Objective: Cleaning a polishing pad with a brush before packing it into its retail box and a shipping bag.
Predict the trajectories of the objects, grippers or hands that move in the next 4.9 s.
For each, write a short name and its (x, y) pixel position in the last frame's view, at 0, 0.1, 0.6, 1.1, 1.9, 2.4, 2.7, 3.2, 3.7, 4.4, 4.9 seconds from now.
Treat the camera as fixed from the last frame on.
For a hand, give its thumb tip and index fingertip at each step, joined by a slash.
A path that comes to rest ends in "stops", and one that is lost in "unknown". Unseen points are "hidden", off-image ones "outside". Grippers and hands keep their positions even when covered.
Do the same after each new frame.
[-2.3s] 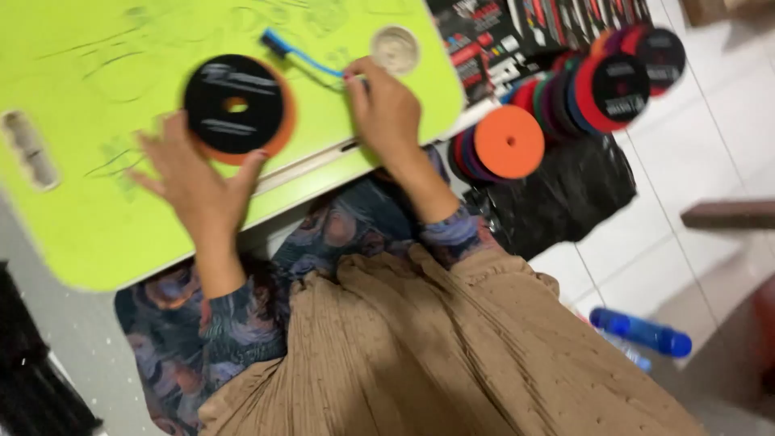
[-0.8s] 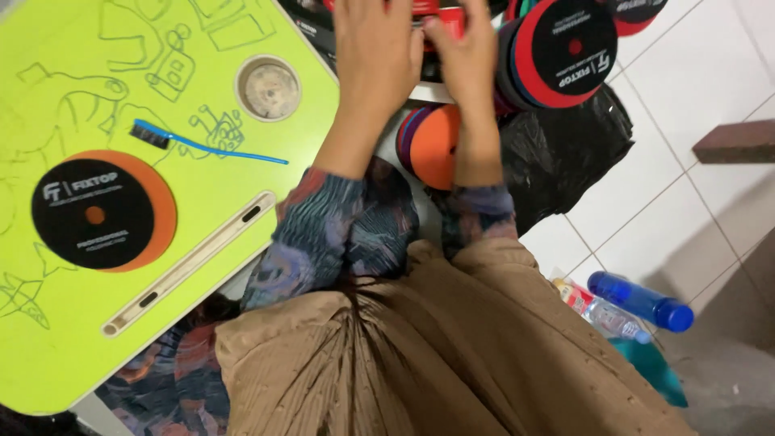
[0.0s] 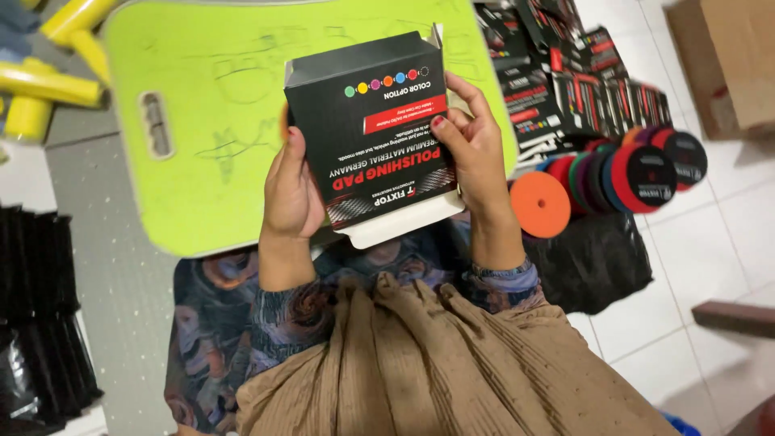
black polishing pad retail box: (373, 136) (335, 137) (292, 119) (335, 121) (349, 80) (331, 72) (331, 74) (367, 47) (384, 119) (331, 201) (253, 169)
left hand: (294, 132)/(328, 106) (258, 142)/(286, 116) (223, 190)/(213, 146) (259, 169)/(258, 136) (314, 154)/(300, 106) (289, 150)/(290, 114) (285, 147)/(284, 128) (335, 144)/(338, 124) (315, 167)/(306, 146) (230, 199)/(242, 159) (154, 184)/(162, 171)
right hand: (434, 120)/(445, 78) (394, 119)/(406, 73) (333, 110)/(342, 68) (382, 109)/(407, 80) (415, 88)/(426, 61) (409, 89)/(416, 69) (425, 106)/(423, 85) (381, 193)/(383, 88) (435, 111)/(472, 65) (423, 162)/(439, 88) (336, 168)/(315, 134)

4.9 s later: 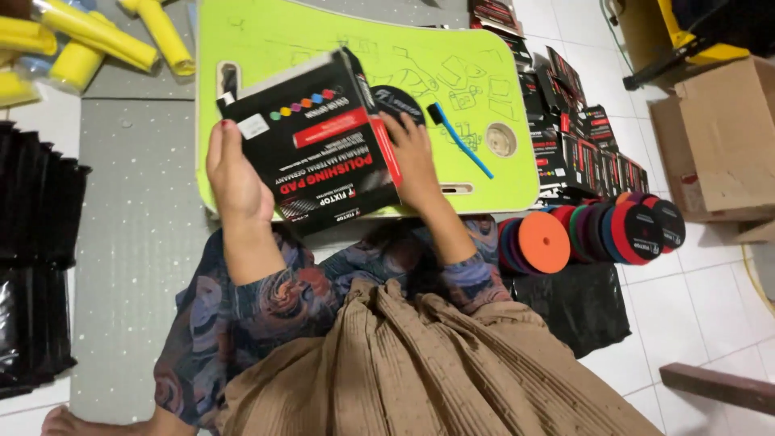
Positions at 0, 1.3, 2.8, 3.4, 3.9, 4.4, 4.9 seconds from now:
black polishing pad retail box: (315, 143) (450, 149) (439, 145) (441, 140) (440, 137) (409, 141) (421, 136)
left hand: (224, 136)/(233, 125) (380, 185)/(389, 147) (390, 186)/(404, 166) (402, 179)/(409, 149) (388, 160)/(385, 142) (344, 146)/(337, 122) (368, 158)/(366, 137)
right hand: (384, 161)/(374, 125) (490, 161)/(533, 122) (512, 154)/(522, 149) (515, 143)/(518, 144) (505, 143)/(513, 139) (483, 174)/(494, 149) (492, 156)/(513, 150)

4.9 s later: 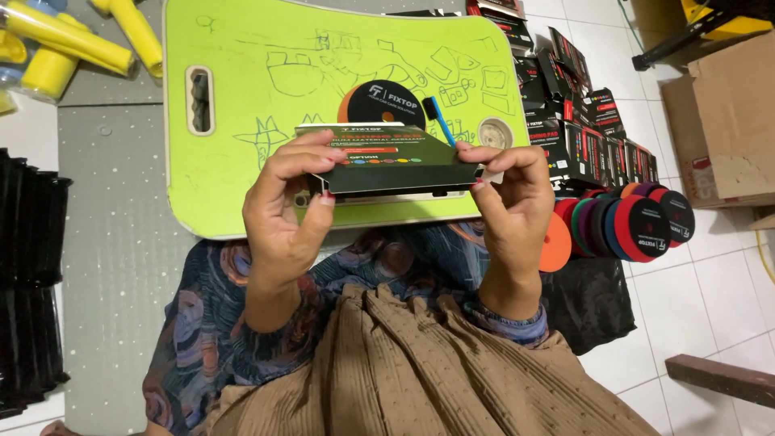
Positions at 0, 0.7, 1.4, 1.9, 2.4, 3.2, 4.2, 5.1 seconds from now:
black polishing pad retail box: (394, 161) (405, 163) (394, 161) (408, 155) (411, 157) (411, 152) (401, 151) (406, 140)
left hand: (333, 191)/(331, 167) (350, 193)/(347, 169) (328, 178)/(307, 155) (359, 191)/(347, 164) (368, 193)/(365, 153) (344, 186)/(351, 166) (336, 184)/(331, 172) (365, 200)/(366, 179)
right hand: (474, 176)/(497, 170) (473, 173)/(487, 160) (456, 184)/(490, 140) (480, 165)/(498, 149) (496, 163)/(501, 153) (482, 172)/(522, 137) (481, 168)/(508, 153) (473, 169)/(479, 134)

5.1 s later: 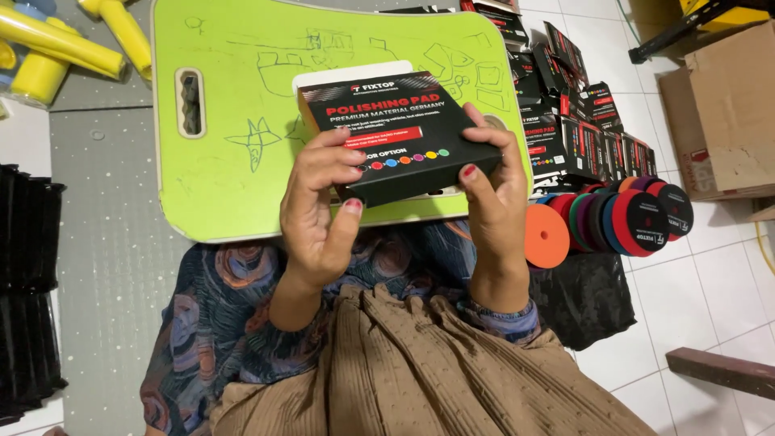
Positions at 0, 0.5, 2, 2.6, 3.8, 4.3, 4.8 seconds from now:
black polishing pad retail box: (397, 136) (397, 136) (408, 139) (406, 137) (387, 137) (375, 117) (386, 155)
left hand: (357, 198)/(358, 176) (364, 188)/(347, 170) (365, 193)/(364, 172) (357, 189)/(357, 173) (328, 177)/(340, 165) (289, 176)/(315, 141) (311, 153)/(308, 112)
right hand: (467, 165)/(472, 129) (454, 167)/(466, 140) (460, 159)/(476, 138) (453, 164)/(473, 135) (468, 169)/(461, 130) (467, 169)/(461, 130) (442, 166)/(455, 118)

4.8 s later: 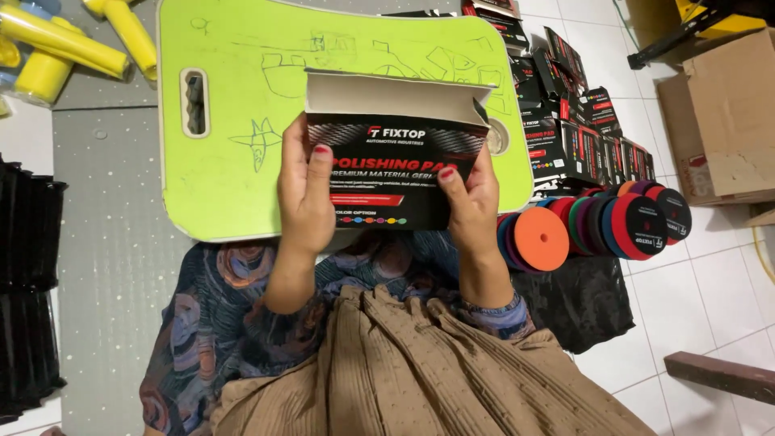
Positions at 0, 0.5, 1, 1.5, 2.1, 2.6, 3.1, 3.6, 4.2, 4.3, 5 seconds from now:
black polishing pad retail box: (394, 155) (376, 173) (379, 160) (379, 166) (373, 157) (379, 154) (389, 187) (397, 186) (414, 191) (413, 191) (399, 212)
left hand: (320, 152)/(317, 112) (289, 163)/(306, 152) (303, 167)/(314, 136) (291, 167)/(319, 144) (280, 156)/(320, 130) (301, 162)/(320, 129) (306, 182)/(331, 170) (327, 174)/(330, 168) (344, 164)/(352, 161) (343, 165)/(353, 169) (371, 195)/(365, 214)
right hand: (448, 167)/(461, 120) (434, 177)/(479, 127) (434, 166)/(445, 153) (471, 153)/(480, 150) (440, 150)/(458, 136) (453, 147)/(457, 133) (488, 163)/(462, 168) (494, 153)/(479, 175) (502, 156)/(499, 151) (497, 162)/(494, 150) (446, 209)/(440, 207)

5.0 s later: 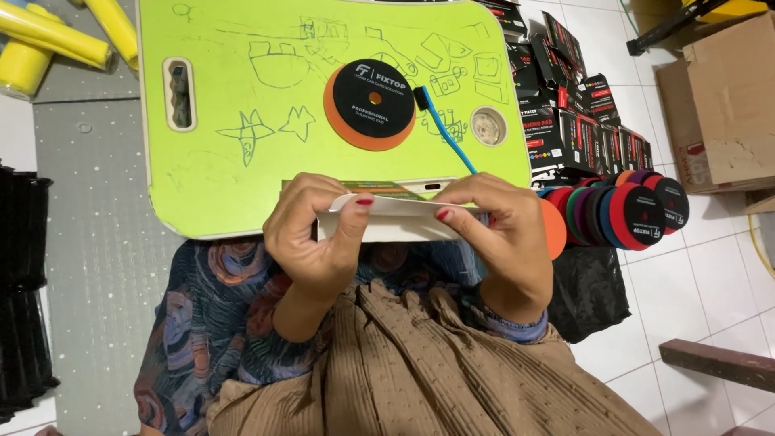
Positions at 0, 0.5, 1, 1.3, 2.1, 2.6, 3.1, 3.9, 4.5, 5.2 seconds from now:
orange polishing pad with black backing: (371, 104) (371, 104) hidden hidden (388, 95) (393, 102) (404, 118) (394, 84) (431, 51) (431, 51)
black polishing pad retail box: (390, 212) (389, 173) (374, 137) (359, 138) (242, 82) (270, 62) (270, 62) (283, 96) (306, 91) (317, 83)
left hand: (360, 196)/(354, 215) (351, 196)/(250, 119) (307, 125)/(315, 114) (280, 124)/(282, 112) (234, 116)/(184, 105) (374, 140)/(338, 103) (313, 114)/(291, 80) (220, 102)/(207, 114) (259, 99)/(255, 87) (246, 70)/(267, 77)
right hand: (439, 207)/(433, 206) (475, 162)/(471, 176) (472, 133)/(455, 131) (434, 136)/(430, 114) (391, 124)/(400, 89) (384, 134)/(410, 80) (425, 122)/(438, 73) (417, 125)/(424, 90) (451, 102)/(466, 73) (449, 102)/(469, 72)

